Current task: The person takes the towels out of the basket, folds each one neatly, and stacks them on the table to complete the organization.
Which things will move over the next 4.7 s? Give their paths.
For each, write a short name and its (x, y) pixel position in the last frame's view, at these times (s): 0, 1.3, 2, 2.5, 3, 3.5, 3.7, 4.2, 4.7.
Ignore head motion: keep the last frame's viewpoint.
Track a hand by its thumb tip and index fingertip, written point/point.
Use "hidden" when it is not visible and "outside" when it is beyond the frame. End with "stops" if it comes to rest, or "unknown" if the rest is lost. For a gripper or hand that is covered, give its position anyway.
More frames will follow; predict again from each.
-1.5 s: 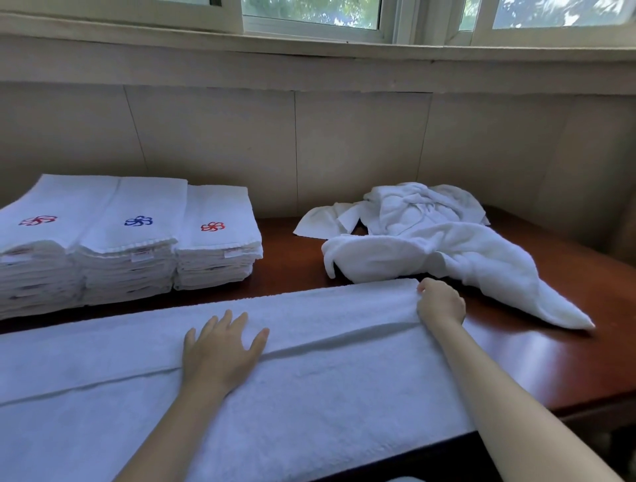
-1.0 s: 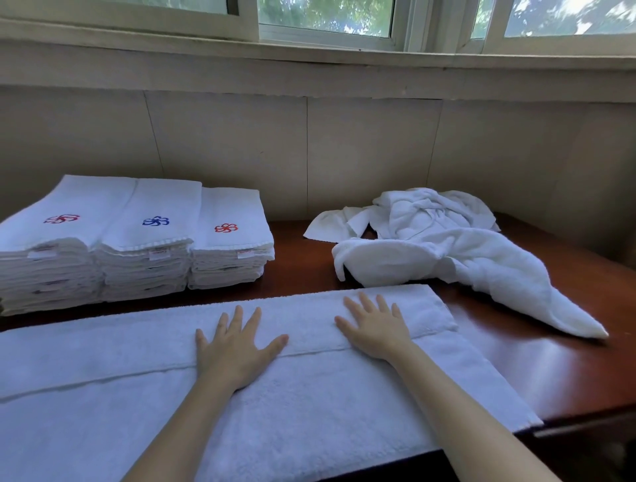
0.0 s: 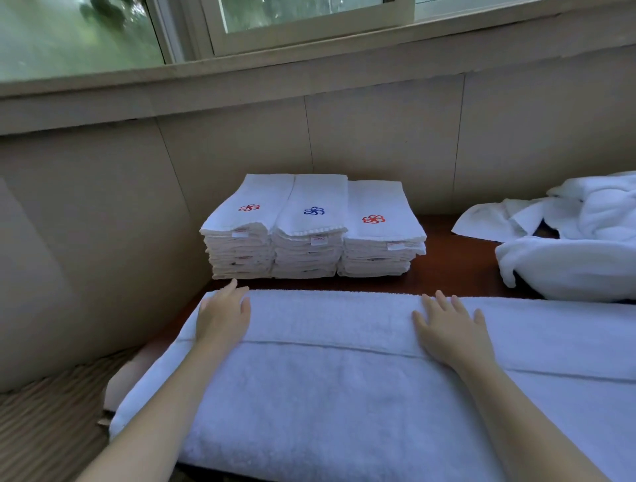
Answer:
white towel with purple flower logo: (383, 378) (363, 327) (414, 336) (414, 351) (416, 348) (413, 349) (414, 348) (439, 351) (540, 351)
left hand: (244, 294)/(247, 283) (201, 286)/(199, 292) (376, 300)/(370, 295) (391, 315)/(397, 293) (434, 325)/(415, 301) (334, 316)/(319, 298) (202, 322)/(177, 319) (285, 291)/(263, 284) (444, 307)/(456, 290)
right hand: (418, 310)/(424, 292) (348, 280)/(366, 282) (477, 314)/(472, 310) outside outside (434, 330)/(449, 309) (430, 327)/(444, 307) (456, 290)/(445, 304) (597, 296)/(619, 305)

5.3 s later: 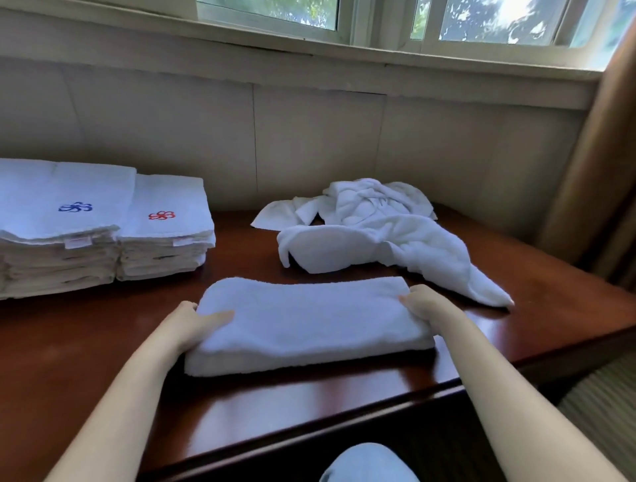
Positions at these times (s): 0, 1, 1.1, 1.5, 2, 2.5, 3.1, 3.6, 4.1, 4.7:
white towel with purple flower logo: (313, 323) (260, 299) (256, 300) (187, 290) (228, 352) (231, 349) (214, 344) (194, 351) (150, 163) (151, 188)
left hand: (235, 310)/(202, 314) (166, 301)/(178, 307) (158, 284)/(169, 293) (135, 246)/(167, 271) (196, 354)/(187, 364) (193, 364)/(189, 339) (183, 373)/(181, 364) (162, 362)/(188, 324) (131, 179)/(125, 170) (128, 219)/(133, 221)
right hand: (401, 296)/(405, 302) (209, 349)/(202, 296) (233, 315)/(221, 277) (285, 243)/(280, 246) (315, 277)/(345, 269) (324, 287)/(331, 285) (303, 284)/(336, 277) (275, 293)/(294, 264) (193, 153)/(199, 151) (188, 196)/(195, 193)

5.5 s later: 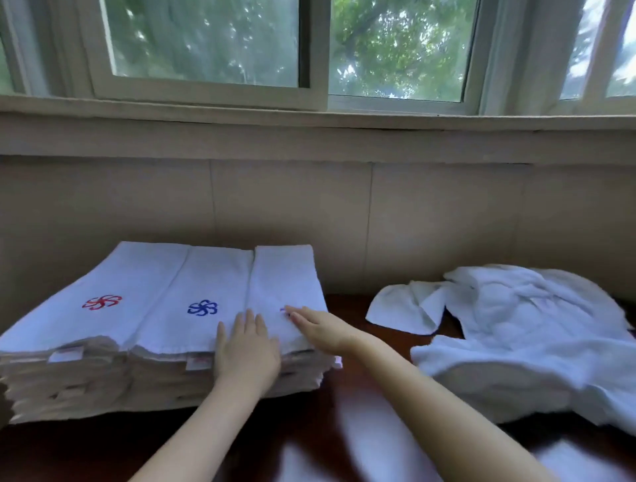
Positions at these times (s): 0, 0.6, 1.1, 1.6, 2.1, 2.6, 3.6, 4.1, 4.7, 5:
white towel with red flower logo: (542, 376) outside outside outside outside (310, 410) outside outside outside outside
left hand: (270, 332)/(258, 306) (487, 465)/(485, 447) outside outside outside/(177, 468) (24, 320)/(41, 303) outside/(120, 457) (77, 421)/(83, 423) outside outside
right hand: (291, 317)/(286, 307) outside outside outside outside/(427, 458) (566, 303)/(564, 290) (459, 480)/(436, 455) (442, 383)/(430, 376) outside outside

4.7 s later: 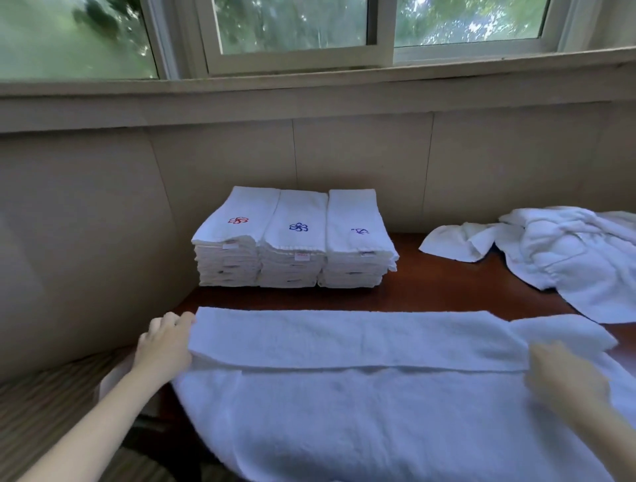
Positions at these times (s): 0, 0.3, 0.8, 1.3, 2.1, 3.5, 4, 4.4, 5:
white towel with red flower logo: (383, 388) (392, 391) (387, 375) (375, 381) (407, 371) (375, 381) (362, 374) (358, 379) (376, 377)
left hand: (182, 345)/(196, 321) (252, 354)/(246, 328) (145, 360)/(158, 320) (265, 336)/(256, 318) (448, 335)/(432, 307) (179, 334)/(179, 330) (205, 317)/(208, 299) (334, 323)/(321, 304) (273, 378)/(277, 348)
right hand: (539, 369)/(529, 362) (380, 354)/(378, 338) (368, 345)/(371, 327) (499, 344)/(510, 333) (619, 361)/(601, 347) (450, 337)/(446, 312) (358, 342)/(361, 327) (363, 331)/(369, 309) (358, 358)/(355, 352)

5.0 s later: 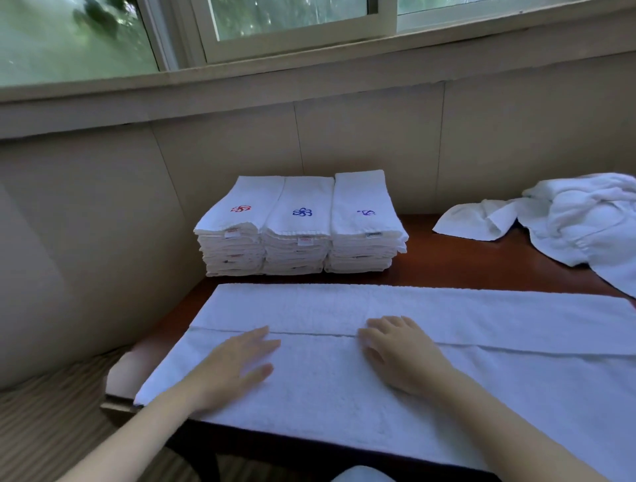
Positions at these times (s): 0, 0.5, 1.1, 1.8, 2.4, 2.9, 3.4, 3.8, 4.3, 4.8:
white towel with red flower logo: (383, 363) (410, 360) (373, 312) (391, 332) (396, 333) (426, 338) (416, 331) (485, 340) (522, 334) (545, 351)
left hand: (274, 365)/(280, 334) (155, 361)/(174, 360) (212, 283)/(205, 282) (374, 301)/(381, 296) (377, 286)/(376, 293) (358, 304)/(359, 291) (236, 305)/(195, 305) (348, 315)/(364, 285) (436, 310)/(433, 281) (440, 337)/(412, 306)
right hand: (363, 343)/(360, 337) (343, 386)/(337, 381) (363, 279)/(380, 288) (626, 356)/(618, 361) outside (380, 321)/(386, 318) (352, 320)/(353, 300) (431, 258)/(396, 282) (634, 289)/outside outside

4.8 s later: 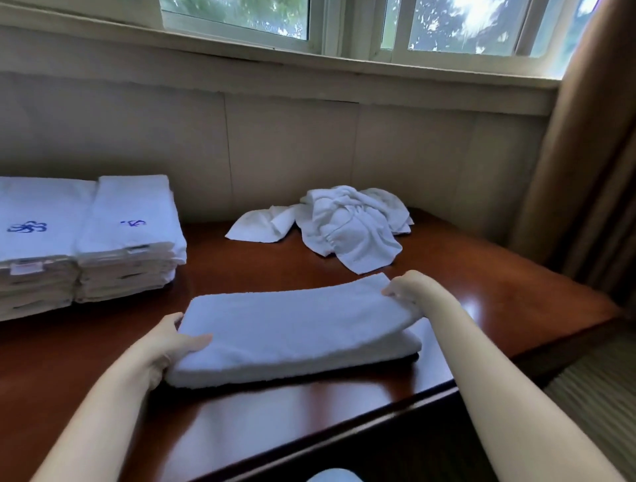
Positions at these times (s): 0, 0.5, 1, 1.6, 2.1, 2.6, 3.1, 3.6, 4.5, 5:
white towel with red flower logo: (298, 330) (297, 334) (222, 275) (217, 332) (222, 360) (225, 352) (231, 356) (238, 346) (224, 337) (199, 350)
left hand: (212, 345)/(188, 320) (220, 348)/(198, 325) (109, 245)/(109, 226) (151, 331)/(140, 343) (185, 358)/(168, 384) (178, 334)/(161, 343) (200, 352)/(184, 352) (199, 365)/(164, 370) (173, 349)/(174, 355) (151, 382)/(163, 338)
right hand: (389, 295)/(394, 295) (266, 337)/(273, 311) (236, 240)/(226, 240) (301, 301)/(309, 302) (259, 329)/(257, 324) (269, 314)/(282, 308) (268, 281)/(285, 271) (281, 267)/(291, 267) (292, 286)/(325, 275) (235, 310)/(252, 277)

